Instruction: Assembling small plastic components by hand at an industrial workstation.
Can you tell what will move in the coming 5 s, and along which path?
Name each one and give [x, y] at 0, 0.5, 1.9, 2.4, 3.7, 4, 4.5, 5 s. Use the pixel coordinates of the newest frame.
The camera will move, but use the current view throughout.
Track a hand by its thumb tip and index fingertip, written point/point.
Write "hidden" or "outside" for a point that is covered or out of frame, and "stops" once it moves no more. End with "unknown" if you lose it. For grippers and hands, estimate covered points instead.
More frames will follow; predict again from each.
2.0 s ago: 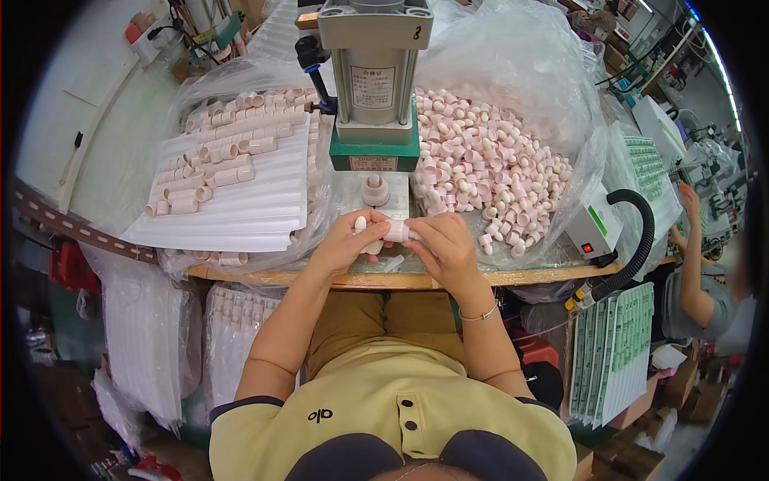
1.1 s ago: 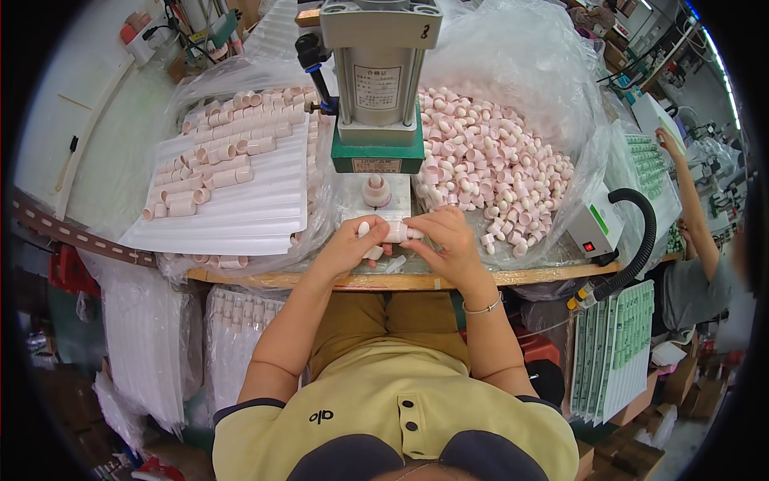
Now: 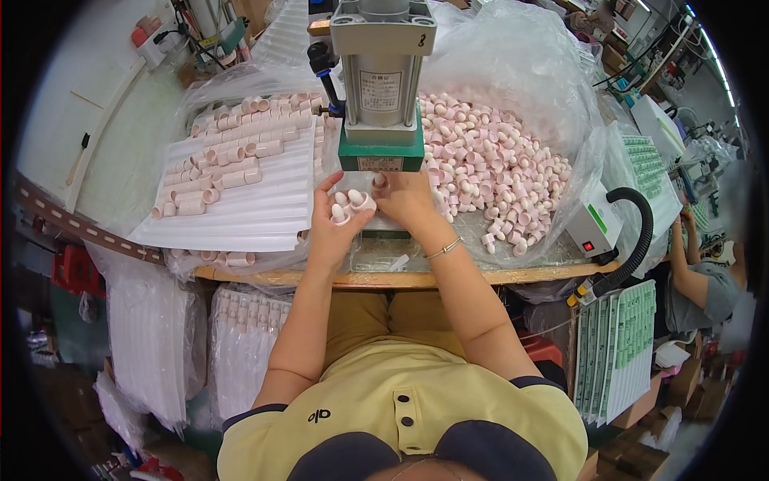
bunch of pink and white plastic assemblies: [340, 210] [452, 275] [300, 321] hidden hidden hidden hidden hidden
pink plastic assembly with white tip: [361, 201] [465, 282] [322, 315] hidden hidden hidden hidden hidden
pink plastic cap with white tip: hidden hidden hidden hidden [475, 235] [422, 225] [408, 226] [405, 235]
pink plastic sleeve: hidden hidden hidden hidden hidden [337, 190] [391, 224] [398, 236]
left hand: [372, 212]/[343, 176] [470, 297]/[469, 239] [322, 330]/[306, 306] [281, 348]/[264, 338] [287, 142]/[291, 132] [341, 198]/[339, 177] [385, 227]/[391, 220] [393, 240]/[399, 222]
right hand: [378, 195]/[382, 183] [471, 273]/[463, 275] [531, 280]/[519, 281] [513, 233]/[503, 236] [470, 241]/[478, 229] [419, 235]/[426, 219] [409, 236]/[410, 220] [413, 229]/[406, 234]

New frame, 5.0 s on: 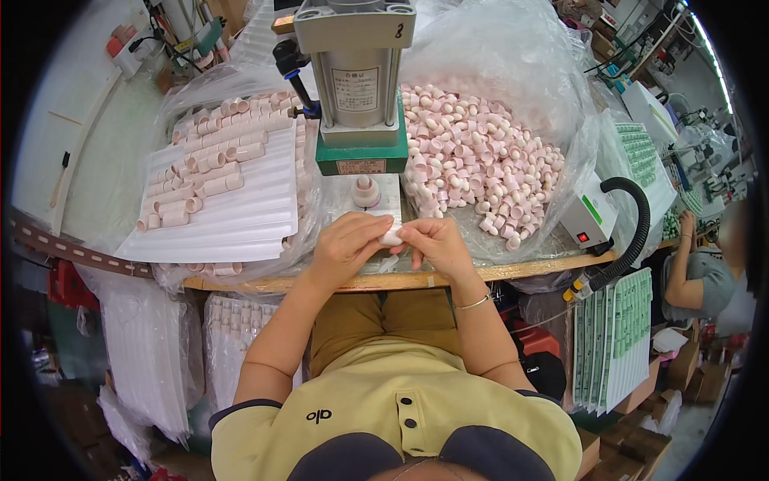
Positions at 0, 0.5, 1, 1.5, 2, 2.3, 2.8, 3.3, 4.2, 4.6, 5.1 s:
pink plastic cap with white tip: [394, 236] [382, 183] [374, 202] [365, 221] [357, 240] [354, 242] [347, 242] [357, 227] [362, 237] [357, 237] [351, 236]
pink plastic cap with white tip: hidden hidden hidden [488, 225] [395, 209] [394, 215] [417, 215] [400, 227] [400, 228] [403, 223] [400, 230]
pink plastic sleeve: hidden hidden hidden [260, 145] [378, 210] [378, 215] [367, 214] [386, 225] stops
left hand: [382, 242]/[387, 223] [332, 173]/[341, 172] [259, 152]/[252, 134] [263, 160]/[259, 141] [370, 206]/[379, 204] [373, 212]/[381, 211] [368, 213]/[373, 211] [384, 227]/[387, 222] [400, 246]/[391, 213] [387, 231]/[389, 220] [387, 241]/[380, 222]
right hand: [403, 230]/[395, 234] [370, 186]/[374, 167] [468, 217]/[484, 196] [483, 227]/[493, 215] [399, 220]/[398, 194] [398, 225]/[399, 207] [409, 228]/[416, 205] [403, 240]/[407, 220] [408, 218]/[401, 228] [402, 232]/[403, 211] [399, 238]/[399, 223]

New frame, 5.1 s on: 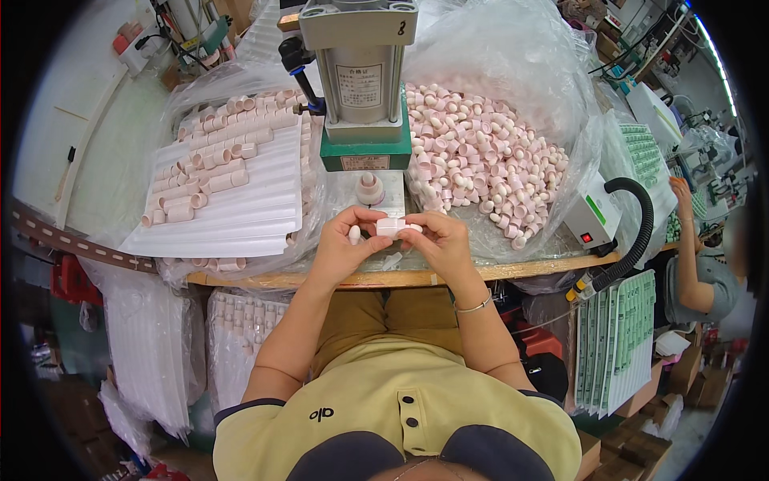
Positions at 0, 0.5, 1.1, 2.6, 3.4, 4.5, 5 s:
pink plastic cap with white tip: [354, 233] [353, 198] [258, 205] [364, 250] hidden [364, 255] [492, 291]
pink plastic cap with white tip: [402, 227] [413, 196] [265, 185] [373, 241] hidden [369, 229] [501, 295]
pink plastic sleeve: [386, 227] [400, 194] hidden hidden hidden hidden hidden
pink plastic cap with white tip: hidden hidden hidden [404, 221] [410, 242] [383, 224] [512, 302]
pink plastic sleeve: hidden hidden hidden [387, 220] [401, 246] hidden hidden
left hand: [390, 239]/[384, 219] [378, 191]/[364, 177] [247, 175]/[253, 162] [384, 222]/[389, 219] [399, 249]/[408, 237] [385, 234]/[383, 207] [510, 308]/[514, 279]
right hand: [402, 236]/[402, 221] [406, 203]/[411, 192] [415, 202]/[436, 175] [405, 232]/[406, 214] [417, 228]/[409, 244] [408, 219]/[416, 201] [519, 298]/[511, 289]

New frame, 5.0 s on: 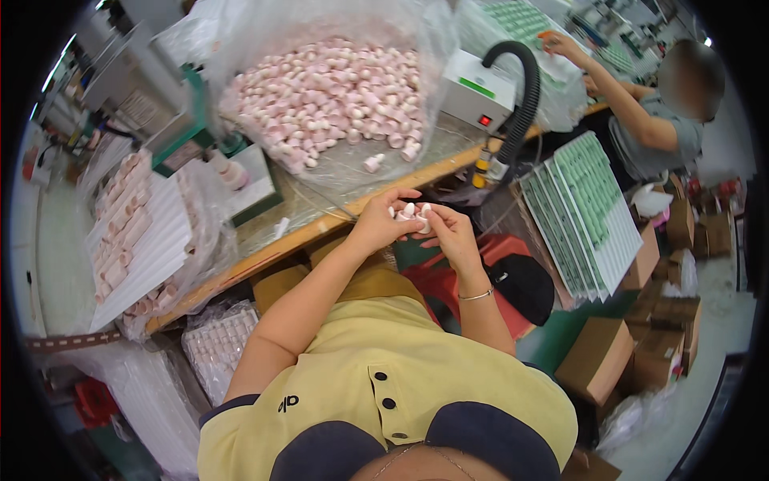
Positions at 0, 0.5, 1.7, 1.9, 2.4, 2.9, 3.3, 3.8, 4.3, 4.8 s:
pink plastic cap with white tip: [395, 215] [460, 207] hidden hidden hidden hidden hidden hidden hidden hidden
pink plastic cap with white tip: [407, 215] [469, 208] hidden hidden hidden hidden hidden hidden hidden hidden
pink plastic cap with white tip: [423, 218] [481, 212] hidden hidden hidden hidden hidden hidden hidden hidden
pink plastic cap with white tip: [374, 162] [374, 162] hidden hidden hidden hidden hidden hidden [383, 166] [391, 175]
left hand: [421, 224]/[415, 194] [481, 218]/[477, 199] [230, 373]/[218, 368] [225, 364]/[215, 366] [209, 374]/[204, 375] [216, 373]/[211, 378] [216, 349]/[205, 357] [212, 327]/[196, 340] [136, 233]/[128, 221] [165, 165]/[161, 157]
right hand: [428, 210]/[418, 206] [490, 206]/[480, 205] [310, 200]/[310, 199] [310, 200]/[311, 200] [316, 193]/[318, 191] [343, 189]/[344, 188] [358, 161]/[361, 159] [382, 156]/[384, 139] [377, 179]/[376, 159] [379, 182]/[383, 166]

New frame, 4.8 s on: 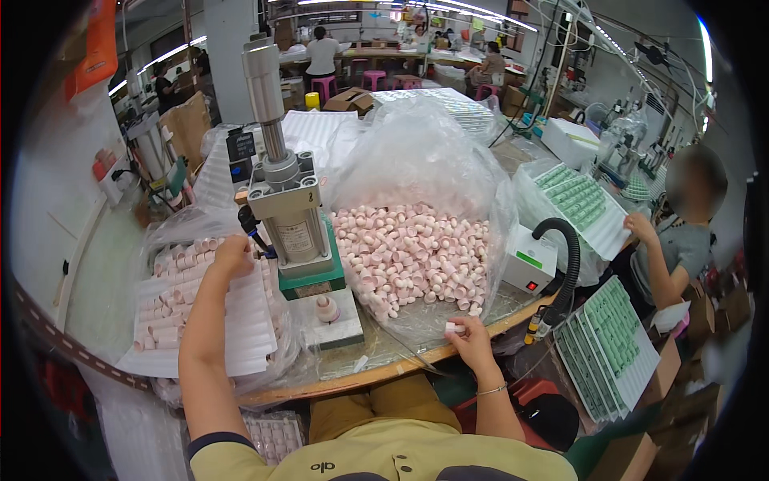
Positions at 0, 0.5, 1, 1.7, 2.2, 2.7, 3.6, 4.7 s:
pink plastic cap with white tip: [453, 328] [334, 334] [360, 340] [356, 294] [226, 312] [265, 326] [339, 347] [327, 337]
pink plastic sleeve: hidden [313, 324] [346, 339] hidden hidden hidden hidden hidden
left hand: [244, 262]/[242, 253] [313, 325]/[311, 310] [347, 341]/[342, 335] [330, 295]/[325, 292] [240, 307]/[232, 287] [215, 317]/[213, 298] [346, 324]/[348, 325] [346, 332]/[341, 326]
right hand: [444, 333]/[449, 321] [342, 343]/[341, 326] [362, 349]/[361, 333] [350, 302]/[353, 291] [374, 303]/[383, 272] [416, 322]/[418, 311] [372, 329]/[369, 314] [363, 334]/[363, 322]

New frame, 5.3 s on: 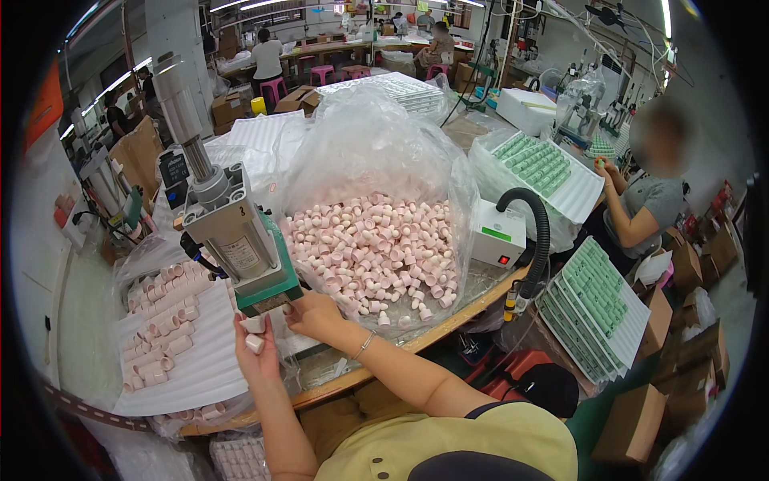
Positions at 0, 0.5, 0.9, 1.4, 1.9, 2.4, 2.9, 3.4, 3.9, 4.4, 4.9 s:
pink plastic cap with white tip: [254, 344] [264, 350] [274, 356] [288, 364] [316, 372] [301, 358] [312, 379] [301, 373] [320, 375] [316, 371] [310, 362]
pink plastic cap with white tip: [254, 323] hidden hidden hidden [326, 371] [315, 371] [321, 373] [307, 362] hidden hidden hidden
pink plastic cap with white tip: hidden hidden [396, 323] [326, 345] [337, 344] [332, 364] [336, 350] [337, 355] [344, 353] [342, 350] [342, 345]
pink plastic sleeve: hidden hidden hidden [305, 347] [328, 353] [317, 339] [320, 354] [324, 359] [334, 357] [333, 353] [332, 349]
left hand: [235, 323]/[236, 312] [166, 338]/[159, 323] [177, 349]/[173, 336] [304, 357]/[302, 344] [314, 342]/[331, 349] [315, 345]/[321, 334] [313, 351]/[323, 351] [328, 372]/[321, 356] [337, 368]/[334, 353] [335, 362]/[326, 346] [324, 352]/[326, 347]
right hand: [293, 319]/[289, 305] [376, 327]/[380, 305] [394, 331]/[394, 317] [333, 355]/[329, 336] [348, 351]/[338, 338] [339, 368]/[333, 354] [343, 357]/[339, 344] [340, 359]/[342, 355] [349, 348]/[350, 357] [348, 344]/[347, 346] [345, 351]/[341, 338]

